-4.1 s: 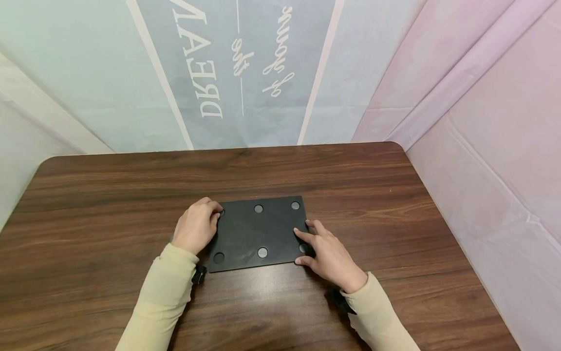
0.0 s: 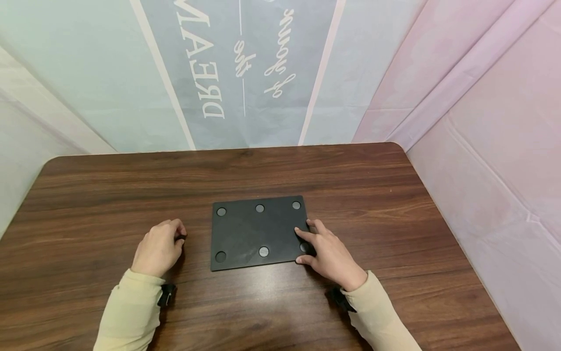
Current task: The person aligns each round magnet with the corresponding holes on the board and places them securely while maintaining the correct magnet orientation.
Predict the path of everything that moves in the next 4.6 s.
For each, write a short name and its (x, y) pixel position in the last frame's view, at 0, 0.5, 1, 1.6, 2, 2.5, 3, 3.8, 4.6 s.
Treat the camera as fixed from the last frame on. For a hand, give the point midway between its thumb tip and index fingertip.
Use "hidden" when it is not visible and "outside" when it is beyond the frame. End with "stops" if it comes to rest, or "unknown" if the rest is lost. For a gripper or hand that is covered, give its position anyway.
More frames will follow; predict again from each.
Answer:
small round gray magnet: (181, 237) (184, 237) (189, 237) (198, 239) (204, 240) (208, 241) (216, 245) (221, 252) (221, 254)
left hand: (183, 242) (187, 240) (195, 240) (203, 242) (206, 243) (208, 244) (217, 247) (224, 253) (223, 255)

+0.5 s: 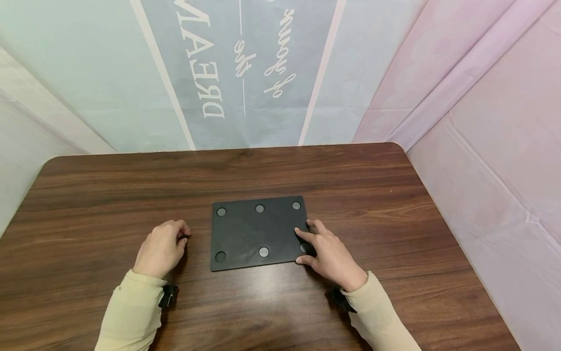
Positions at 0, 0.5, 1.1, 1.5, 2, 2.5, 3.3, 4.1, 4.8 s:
small round gray magnet: (184, 237) (189, 238) (198, 239) (204, 240) (208, 241) (216, 245) (221, 252) (221, 254) (222, 257)
left hand: (187, 241) (195, 240) (203, 242) (206, 243) (208, 245) (217, 247) (224, 254) stops

